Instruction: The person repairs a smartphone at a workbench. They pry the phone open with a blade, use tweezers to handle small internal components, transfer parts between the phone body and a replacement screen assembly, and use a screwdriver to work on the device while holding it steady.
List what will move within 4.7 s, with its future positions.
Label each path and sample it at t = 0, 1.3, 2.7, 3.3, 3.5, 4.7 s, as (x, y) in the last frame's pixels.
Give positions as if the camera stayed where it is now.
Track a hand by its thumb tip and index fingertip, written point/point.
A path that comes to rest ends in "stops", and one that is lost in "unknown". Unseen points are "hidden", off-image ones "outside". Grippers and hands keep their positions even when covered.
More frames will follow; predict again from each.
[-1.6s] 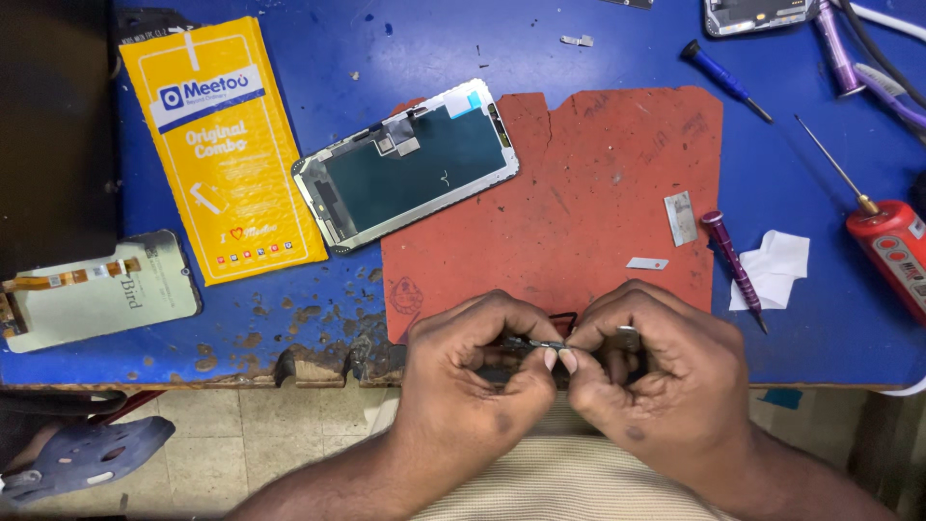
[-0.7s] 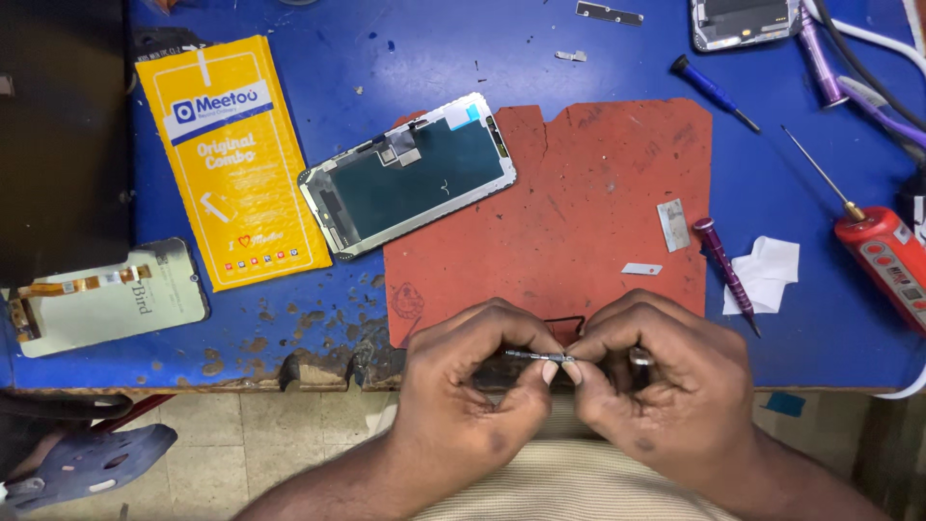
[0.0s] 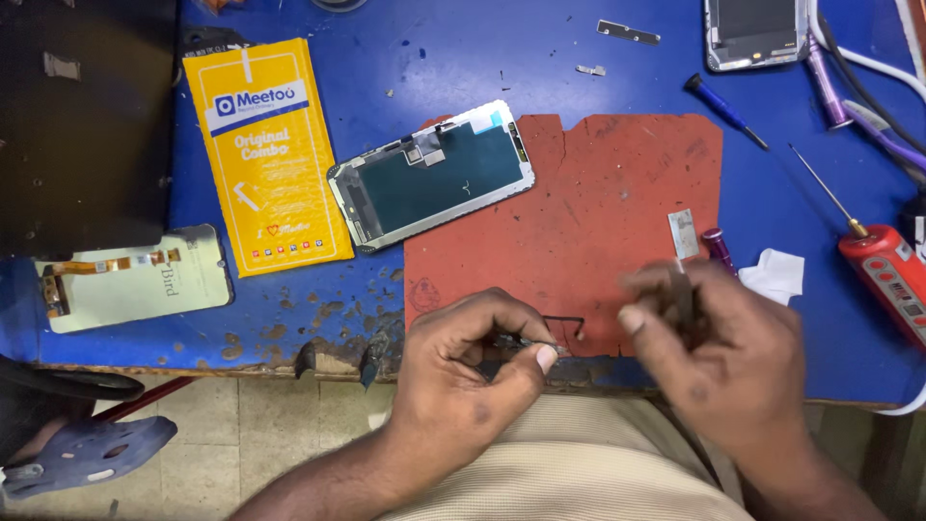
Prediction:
replacement phone screen assembly: (431, 175) (431, 175) (431, 175) (431, 175) (431, 175) (490, 211)
earpiece speaker with flex cable: (527, 343) (526, 296) (574, 351) (577, 378) (605, 361) (604, 341)
metal tweezers: (681, 295) (626, 285) (612, 277) stops
left hand: (547, 352)/(543, 349) (536, 307)/(537, 288) (563, 320)/(564, 283) (583, 321)/(583, 289) (530, 272)/(527, 235) (468, 256)/(458, 187)
right hand: (634, 311)/(643, 278) (649, 305)/(655, 278) (616, 313)/(619, 292) (592, 370)/(596, 350) (630, 355)/(636, 337) (634, 329)/(633, 311)

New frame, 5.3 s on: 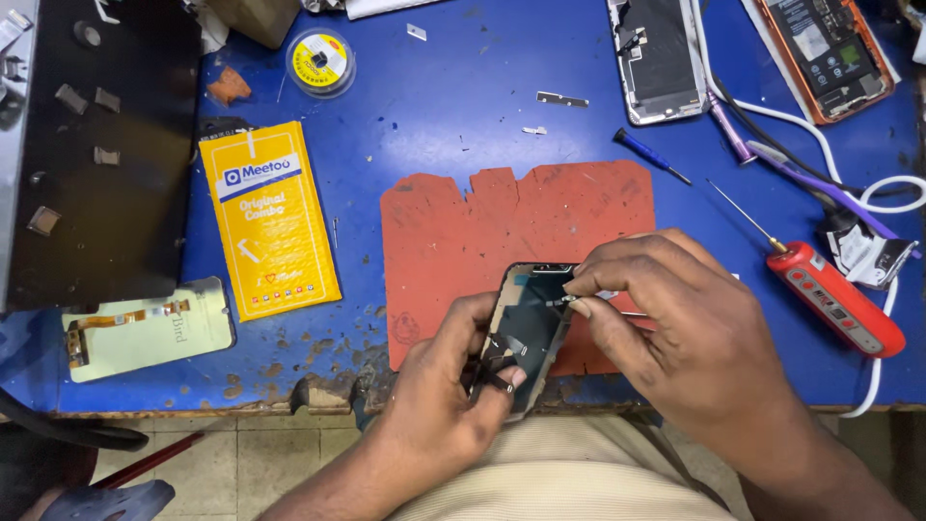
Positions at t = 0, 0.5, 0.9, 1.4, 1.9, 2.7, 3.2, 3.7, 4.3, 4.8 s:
replacement phone screen assembly: (525, 339) (529, 367) (503, 376) (497, 375) (498, 371) (503, 385) (517, 389) (506, 340) (470, 326) (455, 338)
earpiece speaker with flex cable: (569, 302) (597, 312) (580, 369) (571, 378) (571, 371) (577, 342) (581, 351) (606, 303) (608, 276) (609, 265)
left hand: (510, 377)/(506, 304) (523, 407)/(514, 318) (507, 360)/(499, 318) (503, 334)/(503, 326) (505, 335)/(505, 311) (500, 343)/(488, 288) (493, 361)/(517, 344) (492, 398)/(496, 302) (479, 362)/(482, 274) (453, 362)/(469, 272)
right hand: (577, 310)/(588, 284) (618, 305)/(613, 291) (598, 361)/(587, 347) (588, 369)/(577, 352) (592, 361)/(582, 344) (594, 334)/(596, 319) (601, 346)/(607, 328) (627, 298)/(635, 286) (626, 290)/(640, 266) (604, 307)/(634, 261)

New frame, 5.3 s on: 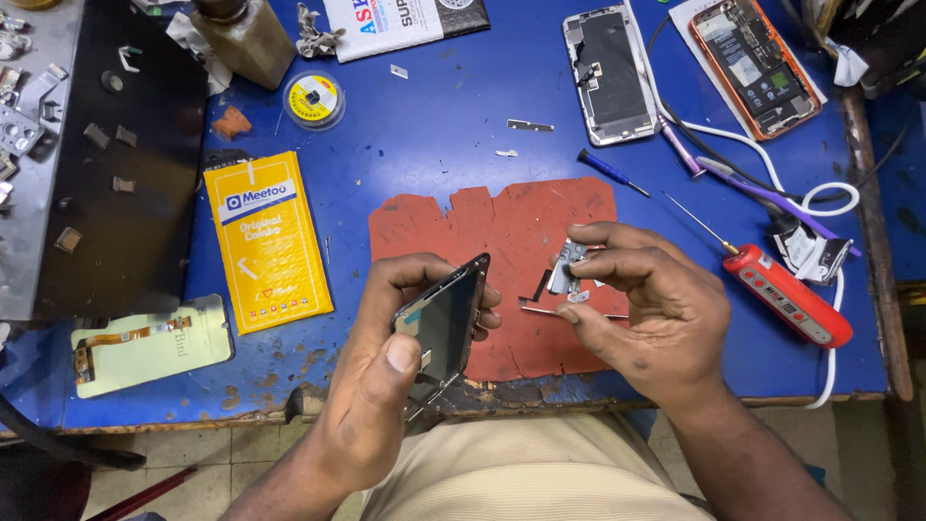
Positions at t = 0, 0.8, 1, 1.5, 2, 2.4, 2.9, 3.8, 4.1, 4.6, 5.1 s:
replacement phone screen assembly: (438, 337) (437, 303) (434, 319) (458, 347) (459, 342) (462, 341) (465, 343) (477, 349) (478, 352) (477, 357) (476, 361)
earpiece speaker with flex cable: (567, 271) (538, 282) (540, 280) (544, 282) (542, 271) (542, 268) (541, 264) (548, 268) (548, 268) (546, 275) (545, 278)
left hand: (406, 343)/(449, 274) (403, 300)/(448, 239) (395, 288)/(467, 253) (435, 304)/(504, 310) (422, 297)/(508, 293) (425, 293)/(512, 291) (429, 303)/(512, 298) (460, 326)/(518, 281) (463, 332)/(522, 289) (459, 334)/(517, 318) (462, 339)/(519, 341)
right hand: (569, 307)/(583, 265) (554, 318)/(576, 254) (554, 315)/(574, 257) (555, 316)/(568, 263) (571, 305)/(580, 235) (557, 292)/(560, 242) (552, 302)/(557, 253) (580, 273)/(575, 245) (572, 274)/(572, 249) (572, 281)/(567, 260) (571, 288)/(568, 264)

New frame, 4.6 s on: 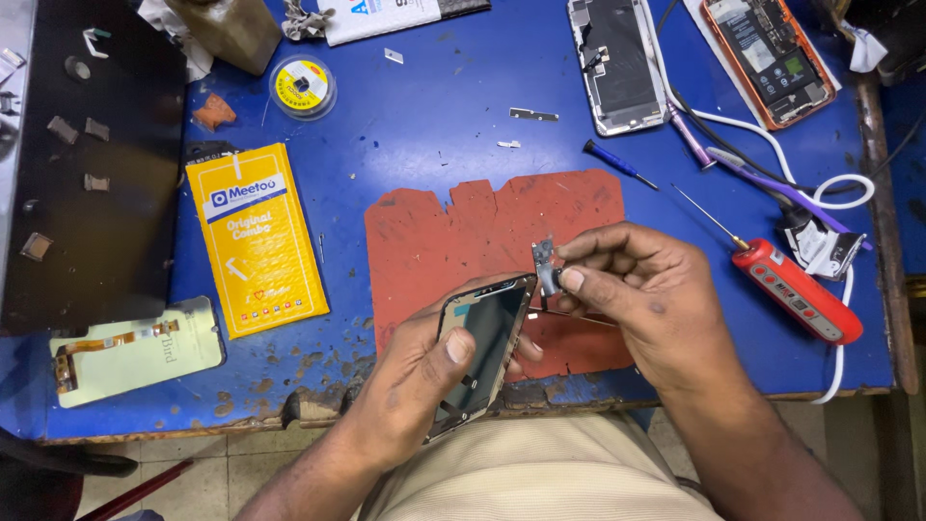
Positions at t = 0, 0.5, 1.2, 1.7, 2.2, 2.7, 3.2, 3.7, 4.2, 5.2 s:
replacement phone screen assembly: (477, 356) (476, 360) (456, 321) (444, 309) (425, 305) (432, 306) (433, 306) (432, 306) (430, 303) (477, 302)
earpiece speaker with flex cable: (547, 268) (545, 271) (548, 278) (536, 287) (526, 286) (527, 295) hidden hidden hidden (546, 287)
left hand: (460, 334)/(518, 313) (462, 339)/(520, 337) (504, 386)/(473, 241) (500, 381)/(478, 239) (487, 362)/(478, 243) (496, 371)/(493, 249) (497, 372)/(495, 249) (494, 373)/(496, 251) (494, 362)/(496, 247) (530, 367)/(502, 231)
right hand: (574, 274)/(568, 253) (573, 282)/(569, 256) (573, 282)/(557, 259) (556, 292)/(547, 277) (548, 293)/(537, 270) (536, 302)/(523, 280) (536, 304)/(523, 288) (540, 308)/(527, 288) (540, 317)/(539, 272) (561, 301)/(563, 265)

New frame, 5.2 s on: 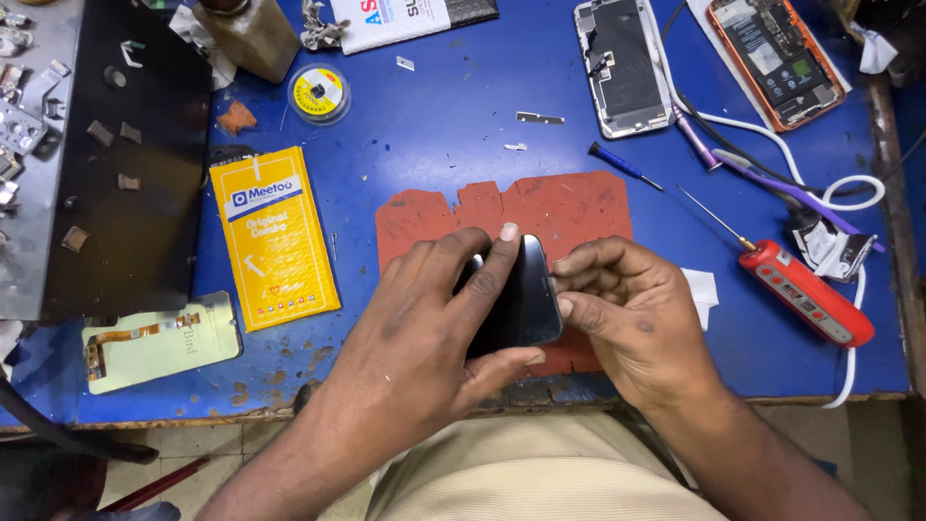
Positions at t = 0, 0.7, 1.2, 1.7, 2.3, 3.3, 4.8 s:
replacement phone screen assembly: (485, 301) (539, 385) (522, 388) (517, 389) (513, 385) stops
earpiece speaker with flex cable: (554, 288) (550, 313) (528, 346) (527, 341) (521, 339) stops
left hand: (536, 366)/(509, 232) (500, 337)/(562, 349) (512, 359)/(519, 352) (505, 348)/(516, 348) (502, 348)/(515, 343) (494, 351)/(517, 344) (500, 338)/(504, 348)
right hand: (568, 302)/(571, 267) (550, 321)/(540, 295) (542, 362)/(531, 331) (547, 356)/(553, 318) (542, 353)/(553, 327) (545, 360)/(560, 333) (543, 346)/(548, 322)

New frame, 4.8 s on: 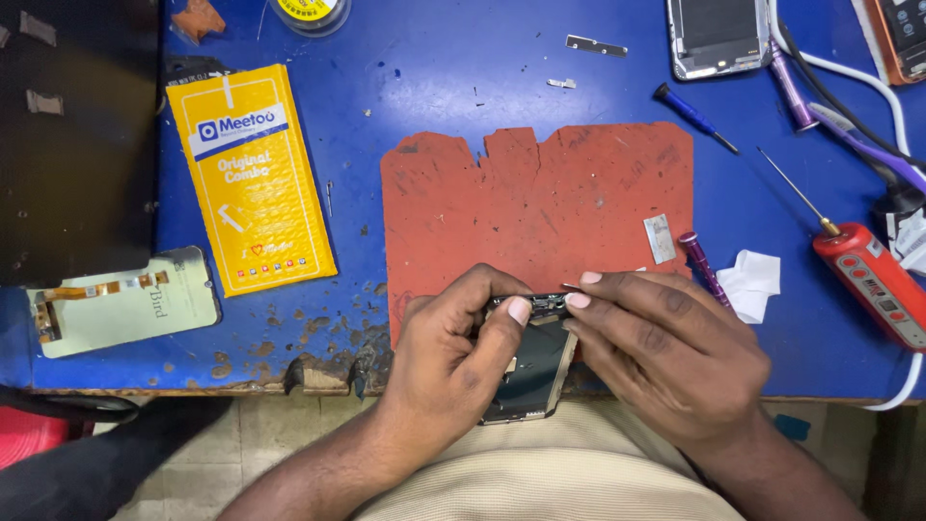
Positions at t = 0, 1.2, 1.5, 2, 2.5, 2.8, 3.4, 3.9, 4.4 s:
left hand: (521, 306)/(524, 317) (522, 313)/(523, 315) (534, 320)/(531, 306) (542, 324)/(536, 313) (548, 330)/(539, 316) (550, 336)/(540, 317) (543, 326)/(541, 313) (536, 318)/(533, 312) (537, 318)/(537, 306)
right hand: (570, 318)/(582, 295) (572, 314)/(588, 293) (569, 316)/(586, 295) (575, 321)/(593, 302) (581, 324)/(600, 304) (578, 329)/(593, 303) (578, 330)/(586, 298) (594, 328)/(583, 285) (584, 322)/(575, 304)

